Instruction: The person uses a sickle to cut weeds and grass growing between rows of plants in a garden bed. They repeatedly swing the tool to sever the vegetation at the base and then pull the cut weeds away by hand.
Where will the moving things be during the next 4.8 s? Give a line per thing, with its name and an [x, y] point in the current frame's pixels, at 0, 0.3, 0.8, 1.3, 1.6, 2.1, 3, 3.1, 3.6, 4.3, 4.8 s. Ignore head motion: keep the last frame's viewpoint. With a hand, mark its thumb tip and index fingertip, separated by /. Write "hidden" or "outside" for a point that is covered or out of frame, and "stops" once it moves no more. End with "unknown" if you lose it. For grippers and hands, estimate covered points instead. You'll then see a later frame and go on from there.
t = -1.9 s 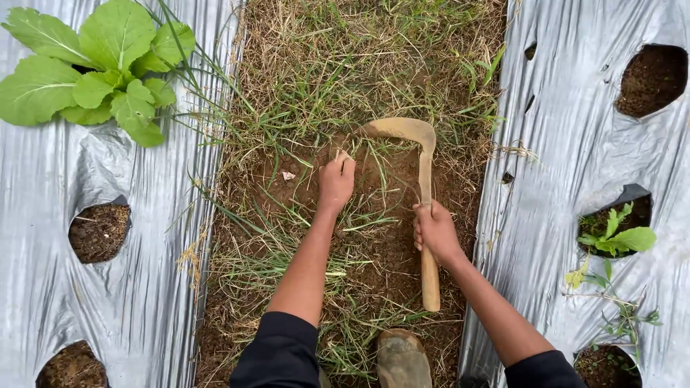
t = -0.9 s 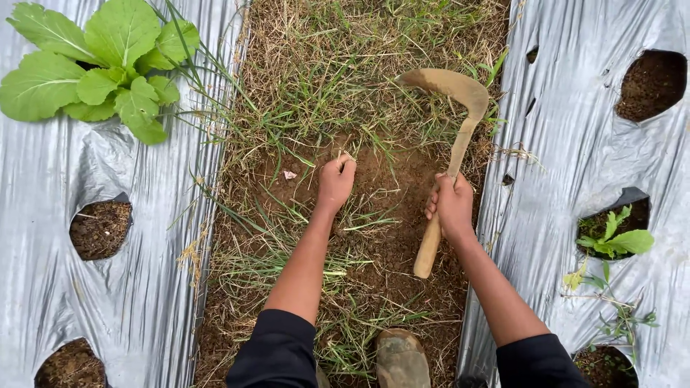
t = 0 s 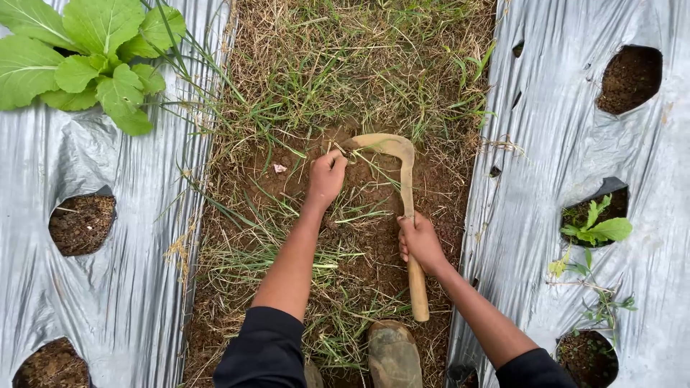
curved sickle with wooden handle: [406, 190] [410, 202] [417, 172] [414, 184] [407, 177] [399, 198] [417, 183] [411, 175] [388, 157] [371, 144] [366, 133]
bunch of green grass weeds: hidden hidden hidden hidden hidden hidden [316, 114] [316, 114] [298, 132] [292, 141] [288, 140]
left hand: [343, 161]/[343, 176] [343, 163]/[335, 148] [350, 183]/[351, 180] [339, 186]/[330, 165] [340, 188]/[330, 165] [340, 180]/[320, 158] [344, 164]/[338, 142] [336, 147]/[321, 125] [300, 149]/[303, 153] [291, 160]/[299, 176] [289, 162]/[299, 173]
right hand: [401, 220]/[397, 224] [406, 230]/[403, 242] [403, 200]/[400, 203] [402, 213]/[397, 218] [397, 204]/[393, 207] [390, 224]/[387, 231] [406, 215]/[404, 230] [400, 203]/[398, 217] [381, 188]/[380, 192] [370, 180]/[367, 182] [370, 173]/[364, 174]

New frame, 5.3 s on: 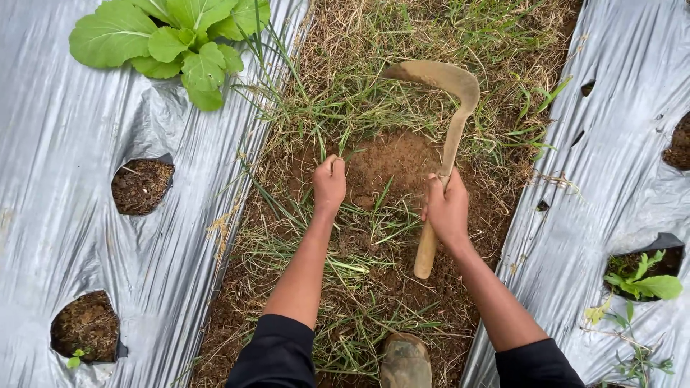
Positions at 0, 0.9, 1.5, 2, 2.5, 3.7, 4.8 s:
curved sickle with wooden handle: [451, 144] [422, 166] [437, 147] [412, 165] [427, 158] [418, 154] [417, 198]
bunch of green grass weeds: [344, 141] [343, 142] [343, 142] [344, 146] [343, 145] [340, 150] [364, 199]
left hand: [339, 161]/[345, 174] [340, 163]/[341, 175] [339, 164]/[341, 177] [337, 164]/[343, 175] [338, 166]/[342, 175] [333, 166]/[339, 178] [370, 221]/[359, 241]
right hand: [434, 178]/[428, 179] [412, 199]/[409, 202] [425, 180]/[419, 183] [404, 200]/[402, 201] [417, 195]/[413, 194] [410, 192]/[407, 194] [421, 237]/[417, 237]

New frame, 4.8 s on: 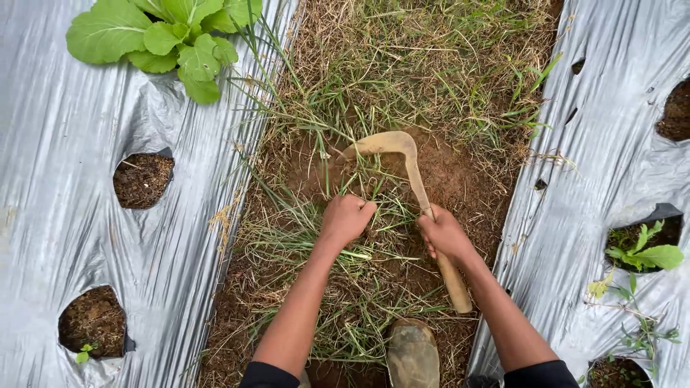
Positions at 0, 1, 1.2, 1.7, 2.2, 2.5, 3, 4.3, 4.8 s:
curved sickle with wooden handle: [416, 183] [451, 175] [433, 164] [425, 164] [412, 165] [414, 153] [420, 163] [407, 184] [402, 152]
left hand: [371, 207]/[361, 227] [358, 195]/[361, 177] [341, 179]/[328, 150] [360, 195]/[337, 166] [351, 196]/[335, 167] [348, 196]/[335, 168] [347, 195]/[335, 167] [347, 194]/[333, 169] [348, 194]/[327, 165]
right hand: [422, 221]/[418, 222] [437, 205]/[432, 208] [422, 190]/[417, 196] [412, 190]/[408, 196] [403, 194]/[398, 198] [407, 182]/[404, 187] [413, 192]/[411, 198] [406, 217]/[404, 220] [395, 180]/[392, 185]

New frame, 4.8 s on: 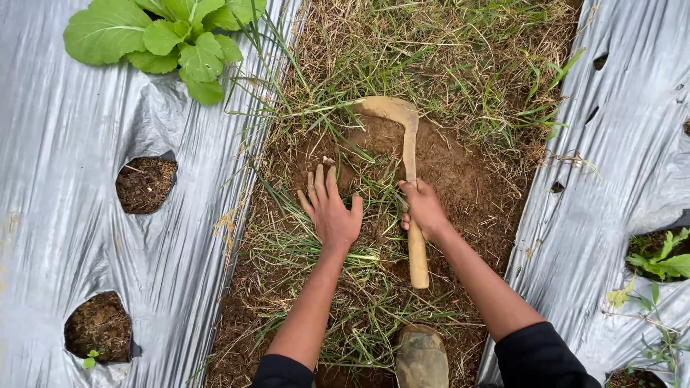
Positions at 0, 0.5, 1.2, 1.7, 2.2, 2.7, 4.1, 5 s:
curved sickle with wooden handle: [410, 154] [409, 159] [423, 214] [433, 153] [390, 99] [428, 129] [417, 128] [412, 142]
handful of grass stalks: hidden hidden hidden [315, 107] [315, 107] [310, 93] [317, 121] [319, 122]
left hand: [354, 198]/[333, 168] [374, 158]/[346, 122] [362, 176]/[354, 155] [391, 211]/[396, 190] [357, 153]/[355, 121] [319, 129]/[317, 112] [322, 149]/[319, 163] [320, 147]/[313, 163]
right hand: [403, 183]/[399, 188] [405, 189]/[402, 194] [439, 250]/[432, 249] [428, 192]/[427, 194] [382, 132]/[382, 136] [412, 165]/[408, 167] [407, 167]/[404, 171] [408, 178]/[404, 183]

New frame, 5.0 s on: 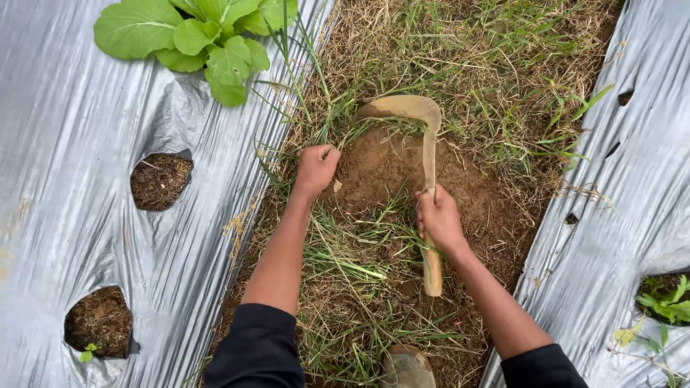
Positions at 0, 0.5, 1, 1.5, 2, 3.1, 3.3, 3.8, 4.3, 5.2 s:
curved sickle with wooden handle: [429, 160] [418, 161] [428, 150] [462, 141] [426, 196] [467, 127] [417, 156] [408, 165] [405, 169] [455, 206]
handful of grass stalks: [337, 131] [336, 131] [332, 129] [335, 132] [333, 138] [322, 142] [318, 142] [317, 145] [317, 148] [315, 199]
left hand: [335, 155]/[328, 172] [335, 155]/[328, 171] [335, 156]/[326, 172] [333, 157]/[325, 173] [332, 157]/[326, 174] [322, 155]/[318, 154] [316, 157]/[323, 159] [315, 159]/[323, 160] [316, 159]/[325, 167] [321, 220]/[313, 213]
right hand: [422, 196]/[417, 200] [411, 197]/[410, 205] [418, 191]/[416, 197] [439, 180]/[435, 183] [432, 235]/[427, 239] [433, 162]/[431, 164] [413, 192]/[409, 195] [405, 206]/[401, 208] [404, 208]/[402, 212] [446, 239]/[441, 242]

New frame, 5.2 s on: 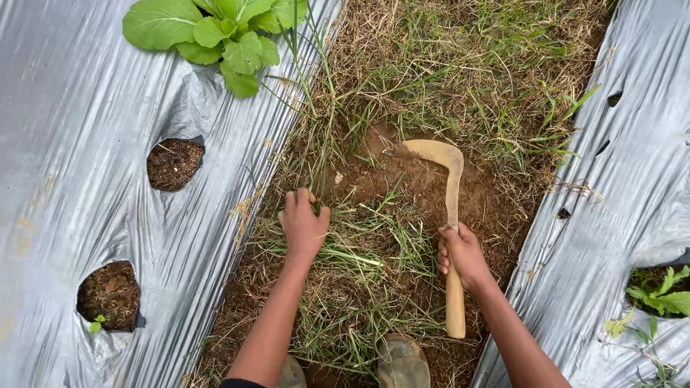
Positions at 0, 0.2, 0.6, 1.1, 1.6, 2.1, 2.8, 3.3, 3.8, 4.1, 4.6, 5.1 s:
curved sickle with wooden handle: [452, 198] [436, 180] [397, 162] [397, 166] [394, 165] [401, 206] [408, 138] [415, 150] [416, 150] [429, 146] [390, 148] [394, 155]
handful of grass stalks: [317, 179] [326, 212] [326, 212] [326, 212] [326, 212] hidden hidden hidden hidden hidden hidden hidden
clump of long grass blades: [301, 75] [301, 75] [301, 75] [301, 75] [301, 75] [301, 75] [301, 75] [298, 83] [278, 163] [285, 179] [297, 189] [298, 193]
left hand: [323, 209]/[316, 202] [320, 211]/[304, 187] [316, 209]/[302, 188] [309, 208]/[314, 207] [297, 206]/[304, 209] [298, 206]/[302, 211] [325, 175]/[320, 177] [326, 141]/[316, 112] [314, 141]/[306, 132] [311, 159]/[307, 160] [317, 165]/[319, 171] [321, 169]/[322, 178]
right hand: [442, 230]/[438, 233] [429, 210]/[425, 214] [394, 191]/[393, 197] [394, 192]/[389, 199] [397, 195]/[394, 199] [414, 240]/[412, 247] [406, 172]/[402, 174] [409, 178]/[406, 185] [410, 179]/[409, 186] [420, 179]/[416, 183] [389, 180]/[388, 186] [393, 188]/[391, 193]

